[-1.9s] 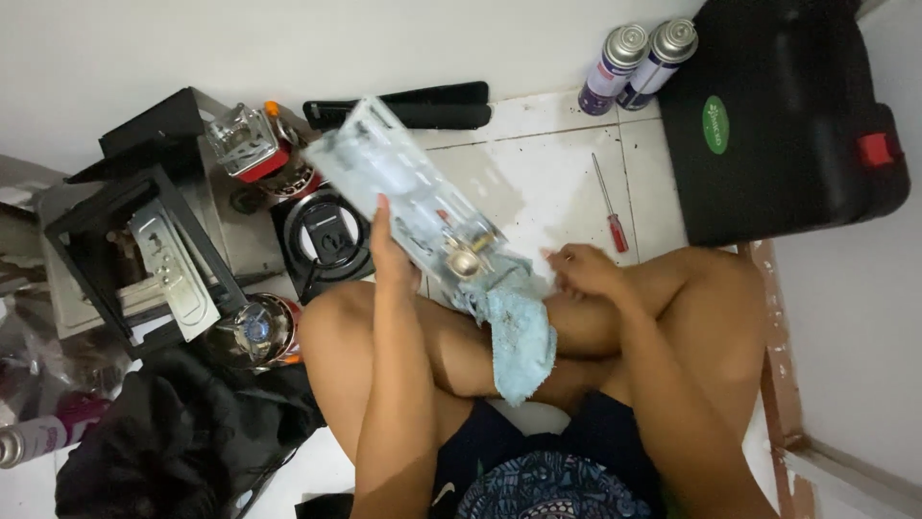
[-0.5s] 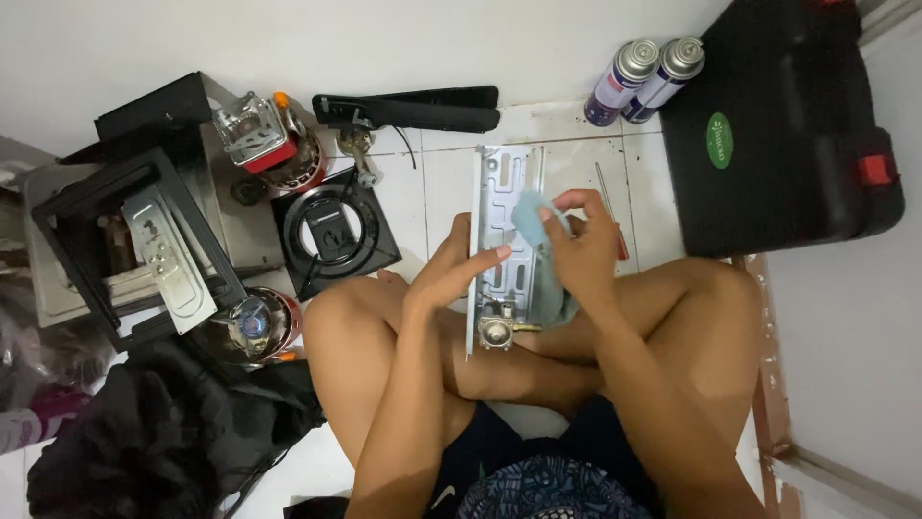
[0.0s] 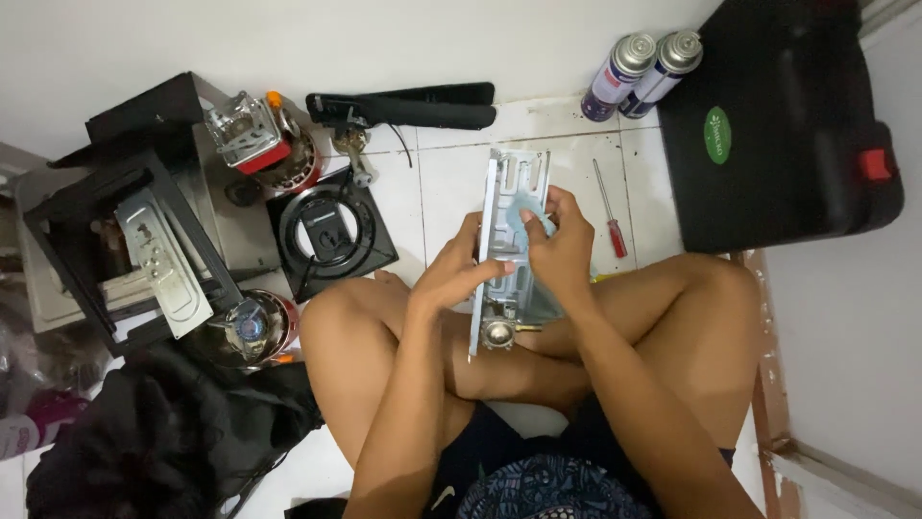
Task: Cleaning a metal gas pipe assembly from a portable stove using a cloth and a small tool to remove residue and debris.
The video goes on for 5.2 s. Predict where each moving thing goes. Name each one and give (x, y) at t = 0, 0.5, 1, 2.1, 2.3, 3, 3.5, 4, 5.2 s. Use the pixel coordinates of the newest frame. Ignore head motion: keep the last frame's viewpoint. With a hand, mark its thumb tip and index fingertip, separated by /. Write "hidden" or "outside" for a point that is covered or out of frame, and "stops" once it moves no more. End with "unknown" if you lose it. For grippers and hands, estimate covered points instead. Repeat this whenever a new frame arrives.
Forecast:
light blue cloth: (532, 245) (538, 241) (554, 236) (548, 236) (540, 229) (554, 257) (552, 247) (551, 232) (543, 200)
right hand: (526, 212)/(544, 192) (547, 189)/(564, 177) (565, 155)/(569, 153) (537, 165)/(569, 143) (519, 183)/(560, 161) (539, 158)/(566, 149) (547, 164)/(570, 147) (529, 207)/(551, 224) (529, 190)/(541, 186)

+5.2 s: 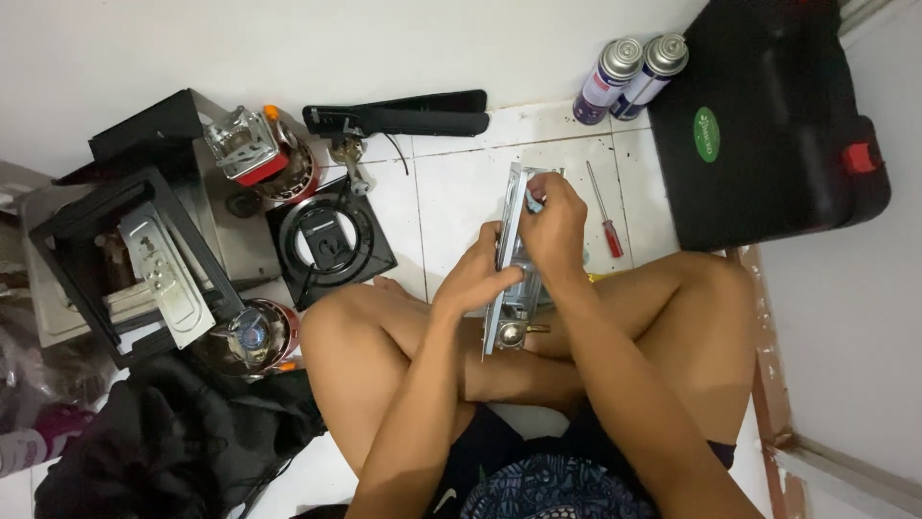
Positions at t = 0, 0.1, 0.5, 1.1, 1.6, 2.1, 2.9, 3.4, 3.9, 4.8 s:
silver metal stove plate with gas valve: (514, 258) (517, 256) (517, 257) (521, 257) (524, 251) (508, 248) (524, 284) (528, 286) (532, 293) (525, 282)
light blue cloth: (534, 205) (536, 203) (550, 286) (551, 285) (573, 223) (556, 286) (565, 203) (496, 239) (509, 235) (594, 234)
left hand: (518, 272)/(502, 232) (519, 271)/(504, 232) (522, 271)/(505, 234) (529, 272)/(506, 228) (514, 268)/(508, 228) (504, 276)/(507, 240) (496, 287)/(517, 268) (506, 287)/(514, 271) (522, 290)/(525, 269) (507, 287)/(513, 258)
right hand: (521, 195)/(532, 191) (523, 192)/(532, 188) (527, 179)/(536, 184) (537, 171)/(546, 175) (602, 156)/(606, 157) (554, 208)/(545, 200) (554, 190)/(551, 172) (552, 207)/(555, 201) (563, 213)/(558, 209) (603, 182)/(596, 195)

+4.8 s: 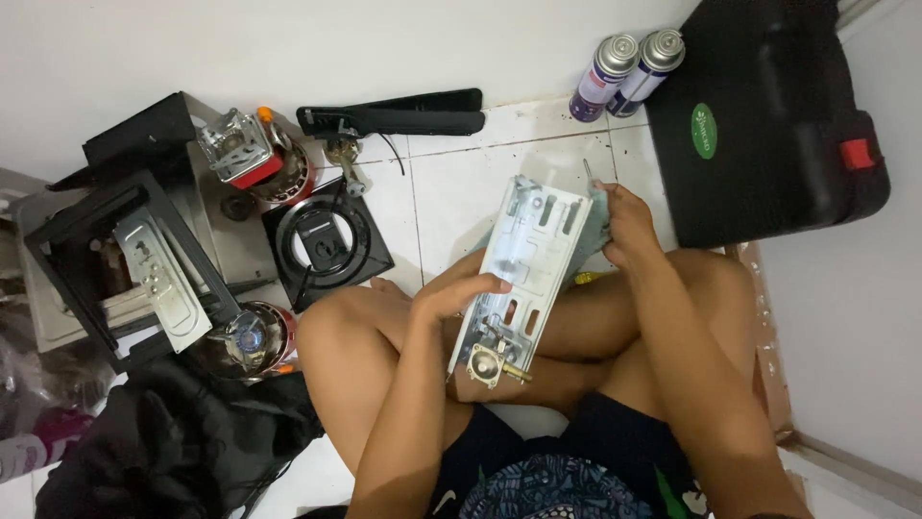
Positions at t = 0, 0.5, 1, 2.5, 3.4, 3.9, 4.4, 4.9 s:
silver metal stove plate with gas valve: (521, 280) (511, 262) stops
light blue cloth: (591, 231) (544, 216) (527, 225) (542, 284) (461, 308) stops
left hand: (503, 285)/(509, 256) (507, 245)/(495, 227) (504, 230)/(488, 221) (508, 236)/(498, 228) (508, 237)/(496, 237) (506, 228)/(489, 234) (513, 230)/(493, 233) (516, 224)/(488, 224)
right hand: (599, 179)/(592, 192) (523, 205)/(534, 204) (517, 224)/(519, 215) (535, 233)/(522, 225) (515, 256)/(516, 259) (506, 250)/(505, 248) (510, 244)/(515, 255) (503, 256)/(500, 257)

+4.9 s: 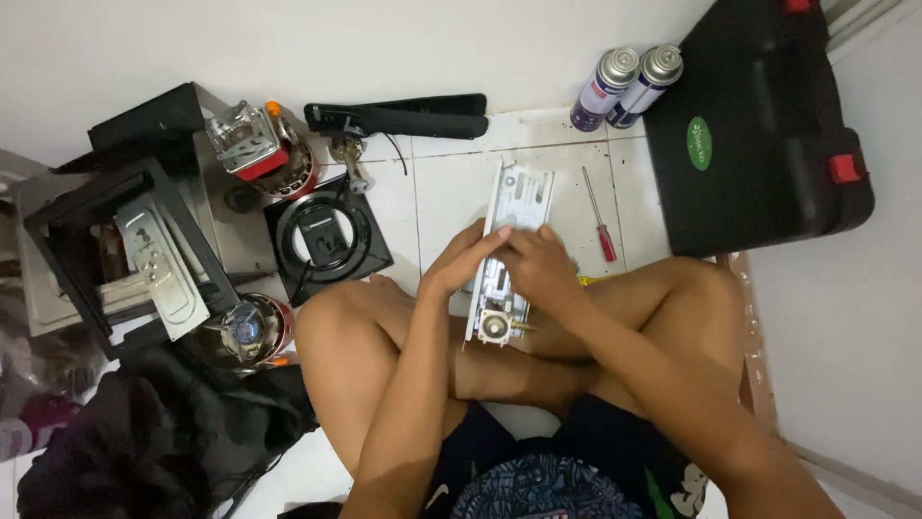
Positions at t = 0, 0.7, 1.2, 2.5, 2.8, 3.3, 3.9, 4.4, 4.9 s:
silver metal stove plate with gas valve: (510, 255) (515, 247) (517, 244) (503, 229) (506, 230) (503, 239) (517, 244) (527, 260) (522, 266)
light blue cloth: (460, 303) (552, 233) (550, 238) (523, 209) (513, 225) (512, 211) (529, 151) (577, 215) (568, 237)
left hand: (518, 221)/(489, 222) (528, 240)/(502, 222) (538, 246)/(502, 219) (512, 239)/(481, 203) (514, 244)/(491, 199) (508, 248)/(486, 206) (520, 265)/(503, 211) (522, 273)/(522, 219) (517, 274)/(513, 231)
right hand: (503, 254)/(500, 255) (564, 170)/(569, 166) (554, 190)/(560, 185) (522, 236)/(515, 221) (527, 212)/(520, 195) (514, 219)/(499, 211) (531, 158)/(528, 153) (560, 153)/(554, 140) (537, 187)/(534, 174)

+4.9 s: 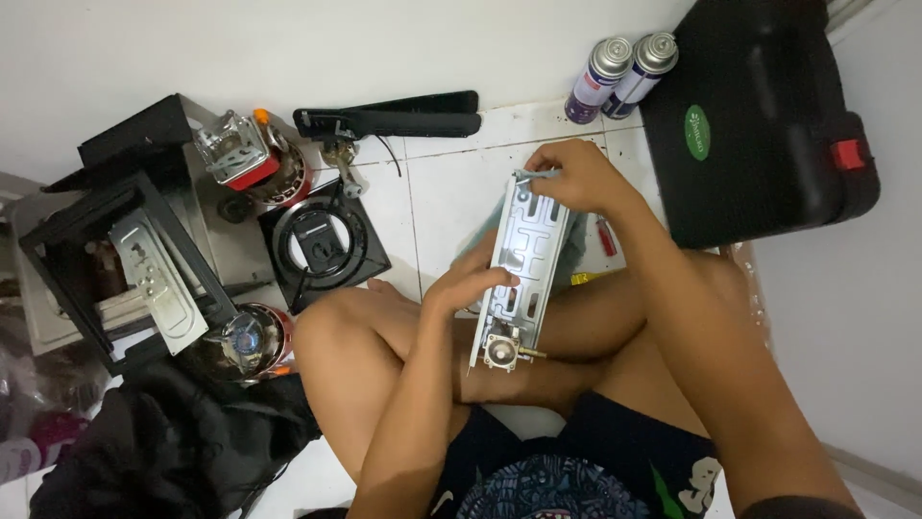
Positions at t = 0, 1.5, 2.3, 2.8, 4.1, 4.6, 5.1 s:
light blue cloth: (568, 238) (515, 208) (516, 209) (512, 212) (572, 212) (557, 226) (548, 236)
left hand: (516, 277)/(511, 233) (523, 286)/(519, 246) (523, 269)/(510, 234) (519, 276)/(514, 254) (523, 266)/(499, 230) (528, 261)/(488, 218) (522, 276)/(494, 221)
right hand: (534, 188)/(532, 175) (569, 153)/(563, 146) (550, 156)/(550, 157) (564, 193)/(564, 192) (595, 163)/(593, 162) (563, 196)/(566, 191) (549, 204)/(558, 199)

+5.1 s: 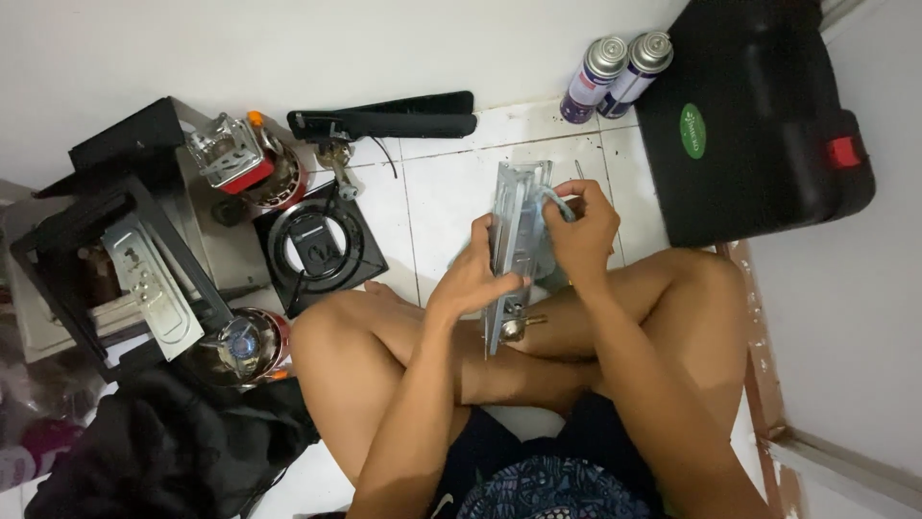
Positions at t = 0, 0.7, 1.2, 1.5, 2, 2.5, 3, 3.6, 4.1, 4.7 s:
light blue cloth: (549, 235) (555, 233) (550, 240) (553, 245) (557, 244) (559, 240) (567, 235) (568, 220) (558, 230) (557, 241)
right hand: (549, 203)/(558, 198) (569, 179)/(581, 175) (561, 188)/(566, 188) (554, 201)/(567, 178) (568, 187)/(577, 162) (590, 175)/(590, 162) (590, 181)/(603, 200) (572, 180)/(595, 158) (557, 183)/(557, 161) (568, 190)/(563, 190)

